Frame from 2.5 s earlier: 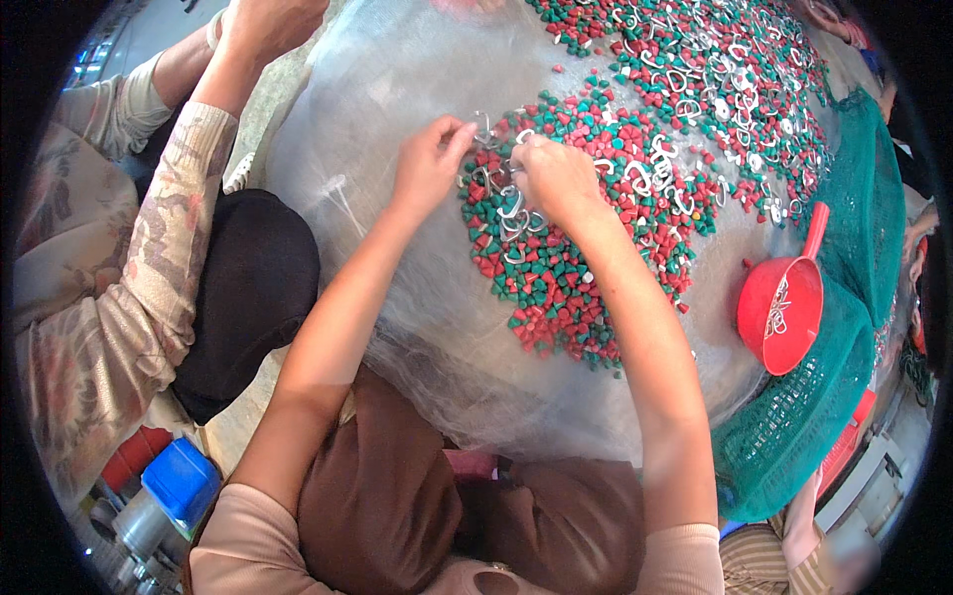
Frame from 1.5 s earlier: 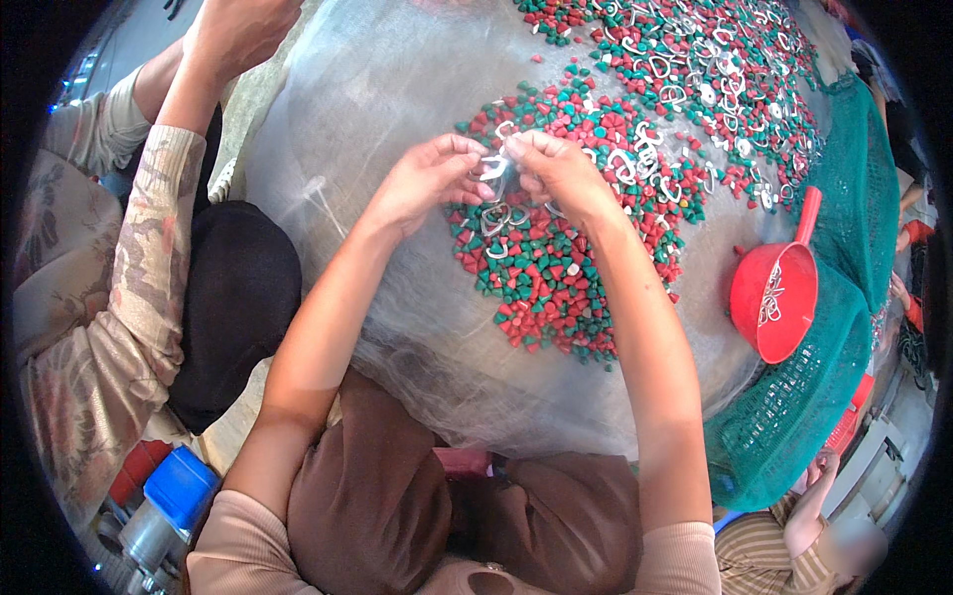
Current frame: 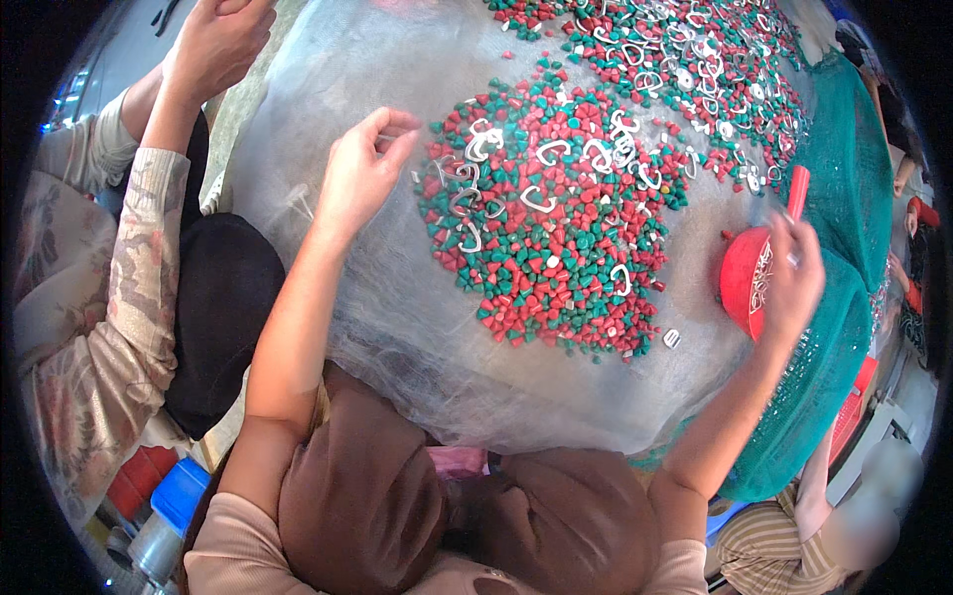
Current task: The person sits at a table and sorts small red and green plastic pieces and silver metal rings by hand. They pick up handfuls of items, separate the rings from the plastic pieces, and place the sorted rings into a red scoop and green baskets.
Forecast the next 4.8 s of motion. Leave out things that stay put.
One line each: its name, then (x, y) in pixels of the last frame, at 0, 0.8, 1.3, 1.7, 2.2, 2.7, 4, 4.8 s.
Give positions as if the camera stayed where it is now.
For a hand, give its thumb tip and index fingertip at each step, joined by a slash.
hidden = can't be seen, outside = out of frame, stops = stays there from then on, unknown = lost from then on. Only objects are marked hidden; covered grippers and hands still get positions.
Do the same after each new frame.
handful of silver D-rings: (614, 149) (614, 149) (614, 149) (625, 135) (594, 130) (555, 152) hidden (575, 277)
left hand: (424, 142)/(423, 130) (529, 127)/(523, 126) (567, 135)/(561, 134) (625, 153)/(605, 135) (605, 102)/(614, 116) (559, 99)/(582, 119) (529, 206)/(529, 193) (578, 226)/(603, 237)
right hand: (760, 221)/(762, 220) (619, 123)/(634, 119) (713, 166)/(703, 160) (712, 189)/(705, 182) (663, 166)/(668, 170) (632, 148)/(635, 131) (673, 229)/(670, 226) (594, 296)/(613, 266)

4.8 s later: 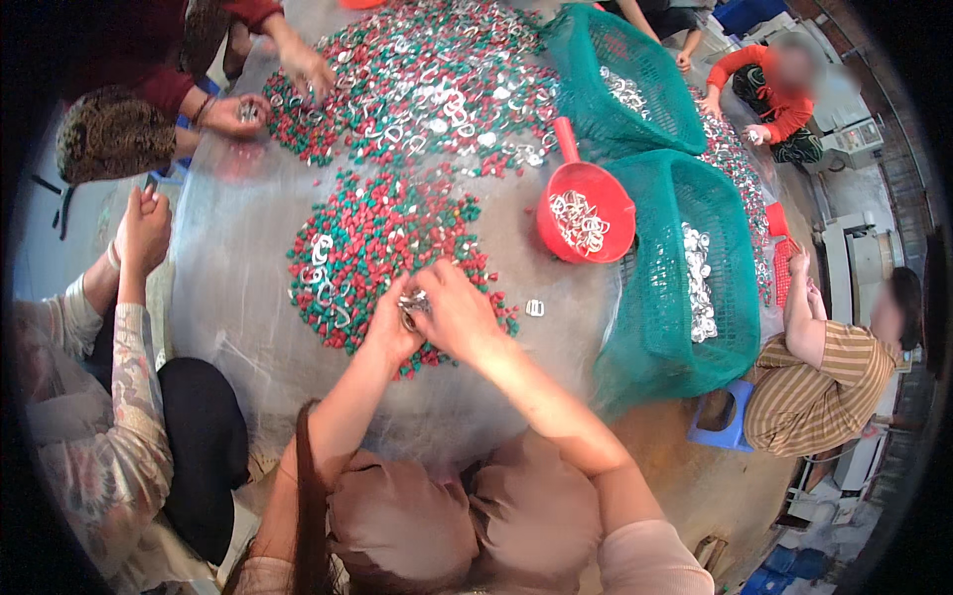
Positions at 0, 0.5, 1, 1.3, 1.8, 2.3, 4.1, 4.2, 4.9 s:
handful of silver D-rings: (322, 265) (322, 265) (322, 265) (322, 251) (314, 250) (297, 294) (303, 293) (298, 294) (508, 124)
left hand: (405, 275)/(427, 272) (548, 33)/(536, 57) (276, 266)/(276, 258) (318, 261)/(309, 257) (291, 261)/(298, 255) (292, 269)/(298, 280) (282, 279)/(306, 265) (277, 275)/(299, 262) (460, 267)/(453, 238)
right hand: (425, 308)/(423, 281) (558, 314)/(565, 293) (382, 293)/(373, 283) (337, 240)/(331, 229) (328, 250)/(326, 244) (333, 251)/(327, 228) (348, 322)/(342, 306) (357, 321)/(354, 312) (454, 244)/(434, 241)

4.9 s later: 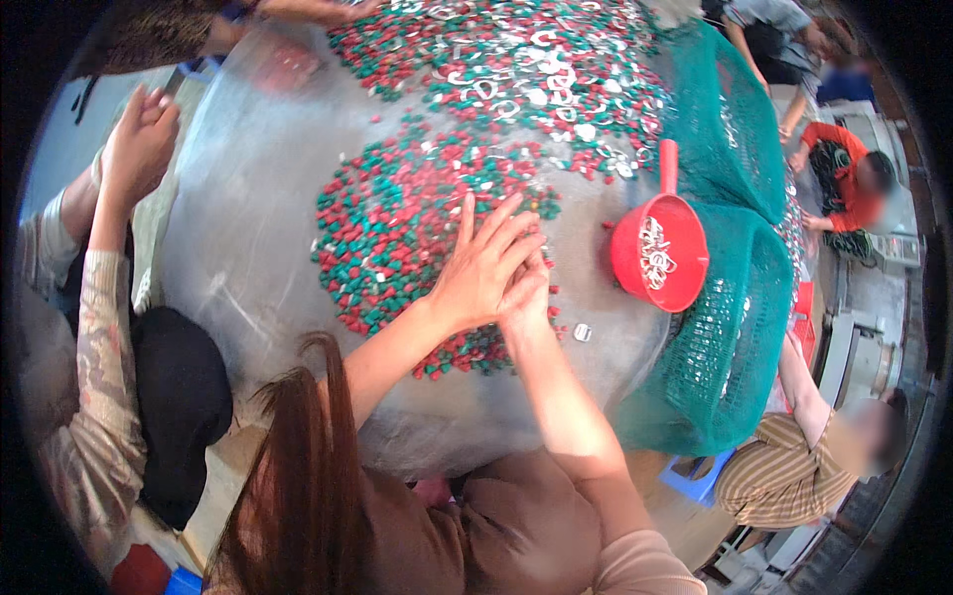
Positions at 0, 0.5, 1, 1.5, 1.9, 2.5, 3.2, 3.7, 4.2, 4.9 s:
pile of red and green plastic pieces: (424, 238) (424, 238) (437, 251) (440, 255) (432, 256) (468, 271) (449, 312) (439, 292) (445, 272) (448, 240)
handful of silver D-rings: (632, 129) (762, 113) hidden hidden hidden hidden hidden hidden hidden hidden
silver metal ring: hidden hidden hidden (449, 188) (454, 168) (686, 242) hidden hidden hidden hidden
left hand: (536, 276)/(536, 239) (468, 191)/(469, 158) (402, 284)/(411, 275) (392, 226)/(404, 222) (350, 201)/(362, 195) (427, 327)/(436, 310) (374, 328)/(403, 291) (377, 353)/(417, 332) (360, 225)/(356, 196) (378, 236)/(372, 205)
right hand: (525, 240)/(503, 229) (795, 151)/(773, 138) (467, 290)/(466, 270) (479, 205)/(473, 189) (450, 189)/(459, 171) (688, 231)/(698, 219) (461, 290)/(465, 245) (457, 311)/(457, 270) (528, 182)/(555, 161) (547, 45)/(578, 40)

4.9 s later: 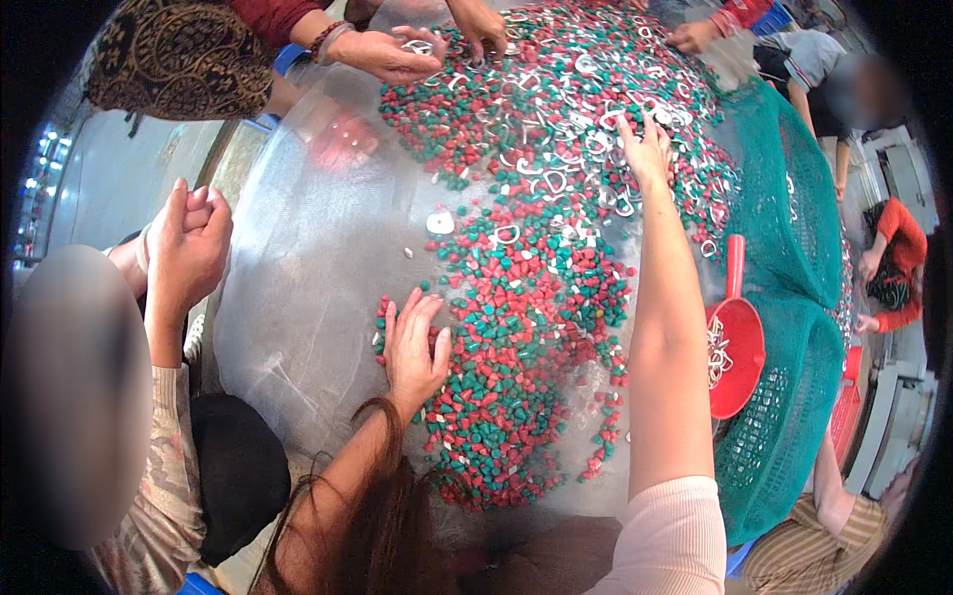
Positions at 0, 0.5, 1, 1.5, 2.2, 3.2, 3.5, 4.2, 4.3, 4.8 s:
pile of red and green plastic pieces: (514, 342) (496, 369) (499, 377) (497, 369) stops
handful of silver metal discs: hidden (500, 307) (474, 348) (485, 363) (485, 363) (471, 345) (480, 345) (471, 373) (466, 372) (518, 385)
left hand: (443, 332)/(439, 301) (428, 320)/(413, 284) (418, 316)/(407, 281) (388, 415)/(410, 403) (406, 369)/(400, 366) (469, 336)/(454, 327) (477, 350)/(463, 339) (472, 377)/(465, 359) (468, 378)/(462, 363) (531, 399)/(526, 386)
right hand: (618, 122)/(649, 114) (522, 219)/(510, 206) (470, 336)/(460, 315) (565, 367)/(564, 355) (549, 390)/(554, 373) (530, 312)/(543, 308) (542, 376)/(551, 368) (553, 376)/(569, 367) (573, 377)/(579, 368) (602, 341)/(606, 331)

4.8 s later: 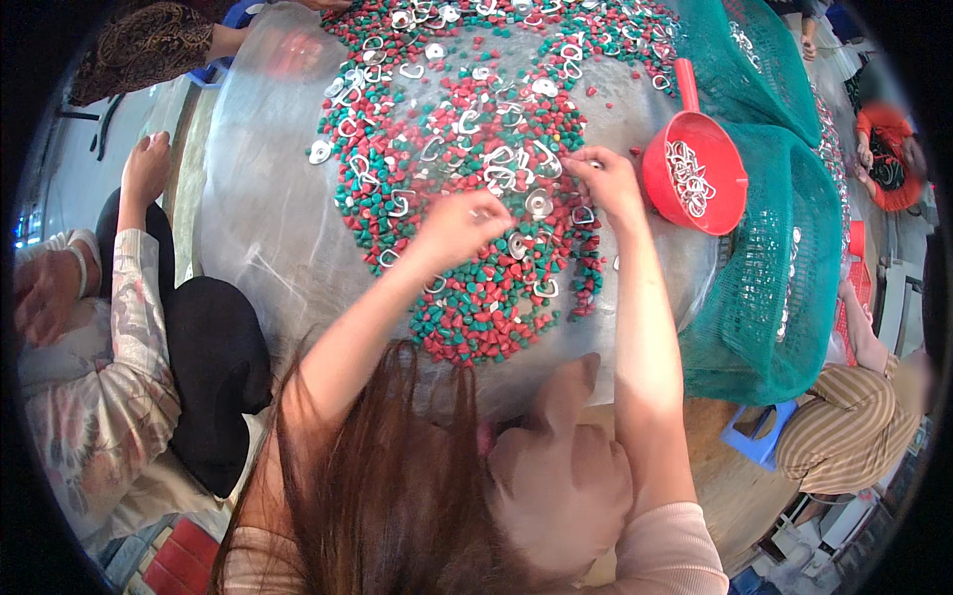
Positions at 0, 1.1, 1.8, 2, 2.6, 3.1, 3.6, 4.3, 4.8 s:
handful of silver metal discs: (488, 217) (586, 246) (808, 278) hidden hidden hidden hidden hidden hidden
handful of silver metal discs: hidden hidden hidden hidden (558, 73) (493, 77) (451, 57) (376, 73) (535, 69)
left hand: (502, 226)/(497, 217) (571, 216)/(572, 201) (579, 163)/(599, 130) (367, 117)/(369, 96) (309, 154)/(307, 141) (329, 158)/(317, 147) (329, 147)/(322, 137) (322, 83)/(327, 83) (359, 104)/(343, 106)
right hand: (568, 167)/(572, 161) (620, 201)/(583, 200) (829, 273)/(825, 263) (789, 208)/(810, 194) (550, 70)/(550, 64) (488, 77)/(504, 73) (448, 56)/(458, 43) (370, 76)/(385, 70) (517, 72)/(523, 71)

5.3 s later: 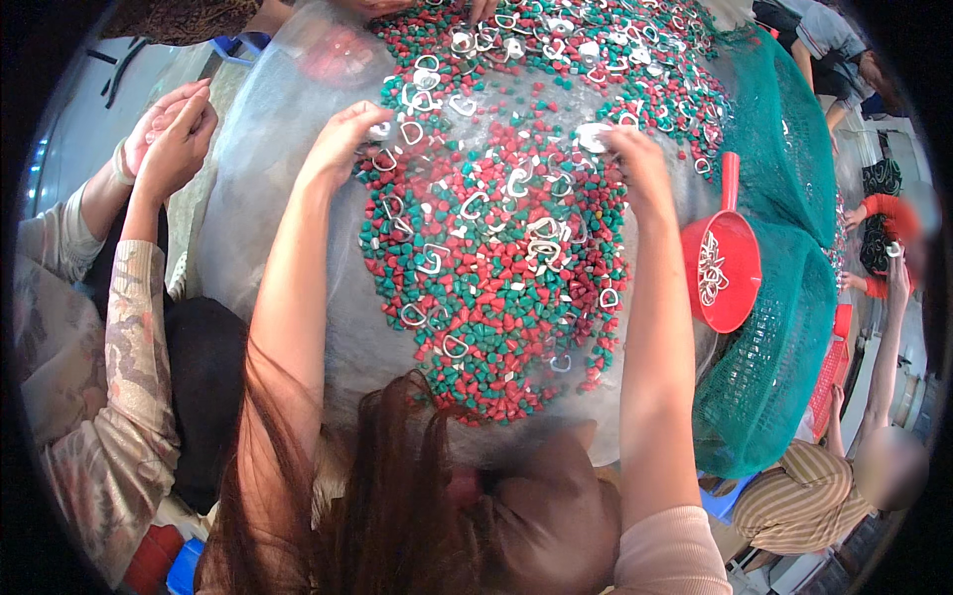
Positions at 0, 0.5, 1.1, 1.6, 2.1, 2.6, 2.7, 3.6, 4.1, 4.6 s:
handful of silver metal discs: (596, 138) (590, 154) (585, 170) (650, 259) (621, 264) (599, 327) (601, 331) (634, 315) (778, 386) hidden
left hand: (385, 118)/(378, 125) (517, 187)/(533, 177) (431, 164)/(437, 158) (538, 265)/(547, 237) (467, 214)/(475, 195) (437, 256)/(441, 245) (431, 280)/(436, 269) (545, 284)/(569, 270) (436, 223)/(447, 209) (484, 219)/(485, 212)
right hand: (603, 132)/(598, 131) (568, 218)/(546, 205) (586, 185)/(587, 163) (661, 230)/(645, 216) (609, 240)/(597, 209) (585, 320)/(572, 290) (598, 317)/(588, 301) (676, 287)/(657, 279) (798, 370)/(803, 371) (650, 270)/(660, 240)

